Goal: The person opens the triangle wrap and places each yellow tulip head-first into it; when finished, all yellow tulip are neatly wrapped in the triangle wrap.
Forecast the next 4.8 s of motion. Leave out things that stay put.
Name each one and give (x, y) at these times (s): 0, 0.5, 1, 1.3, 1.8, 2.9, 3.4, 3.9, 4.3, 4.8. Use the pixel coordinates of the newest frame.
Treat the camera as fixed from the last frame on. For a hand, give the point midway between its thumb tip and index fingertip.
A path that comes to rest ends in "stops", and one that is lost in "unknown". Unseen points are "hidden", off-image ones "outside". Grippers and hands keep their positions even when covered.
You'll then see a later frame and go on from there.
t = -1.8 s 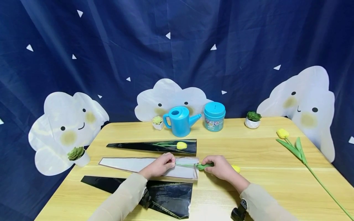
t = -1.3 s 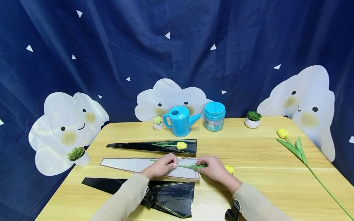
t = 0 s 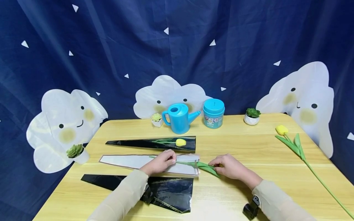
yellow tulip with green stem: (195, 165) (189, 162) (184, 162) (179, 165) (178, 166) (178, 166) (173, 164) (168, 163) stops
white triangular flower wrap: (155, 164) (157, 164) (158, 163) (161, 164) stops
right hand: (210, 168) (206, 165) (200, 166) (198, 168) (198, 168) (203, 167) (199, 167) (194, 166) (195, 166) (200, 166)

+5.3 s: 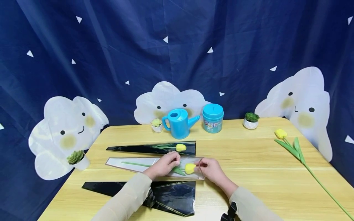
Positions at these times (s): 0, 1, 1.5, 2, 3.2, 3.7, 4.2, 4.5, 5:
yellow tulip with green stem: (305, 165) (305, 165) (305, 165) (305, 165) (302, 166) (297, 166) (291, 167) (287, 168) (273, 161)
black triangular flower wrap: (150, 194) (150, 194) (150, 194) (150, 194) (150, 193) (150, 191) (150, 190) (151, 188) (151, 187)
left hand: (178, 164) (176, 164) (171, 164) (172, 184) (169, 192) (169, 190) (170, 187) stops
right hand: (194, 170) (197, 167) (244, 161) (299, 168) (312, 178) unknown

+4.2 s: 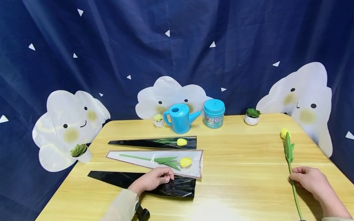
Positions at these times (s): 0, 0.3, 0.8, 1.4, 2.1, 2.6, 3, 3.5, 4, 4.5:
yellow tulip with green stem: (291, 163) (287, 163) (273, 157) (259, 153) (237, 157) (227, 161) (222, 164) (216, 166) (215, 173) (217, 178)
black triangular flower wrap: (152, 184) (152, 182) (153, 180) (154, 180) stops

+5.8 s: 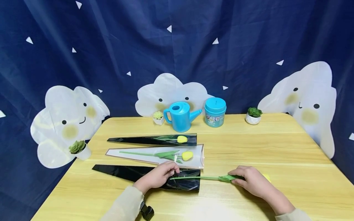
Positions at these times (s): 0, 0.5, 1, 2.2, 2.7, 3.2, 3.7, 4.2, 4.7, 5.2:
yellow tulip with green stem: (222, 179) (215, 179) (207, 180) (188, 181) (186, 180) (186, 180) (185, 180) (184, 179) (181, 179) (180, 179)
black triangular flower wrap: (155, 176) (156, 176) (158, 176) (160, 177) (160, 177) stops
left hand: (175, 174) (176, 173) (178, 174) (181, 174) (181, 175) (181, 175) (182, 174) stops
right hand: (229, 179) (220, 180) (211, 181) (199, 180) (210, 185) (211, 185) (210, 182) (208, 183) (203, 182) (201, 180)

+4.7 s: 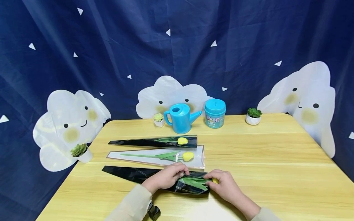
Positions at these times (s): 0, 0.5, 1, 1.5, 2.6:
yellow tulip with green stem: (181, 180) (181, 181) (180, 180) (179, 180) (166, 179)
right hand: (203, 183) (202, 181) (211, 183) (210, 183) (198, 184)

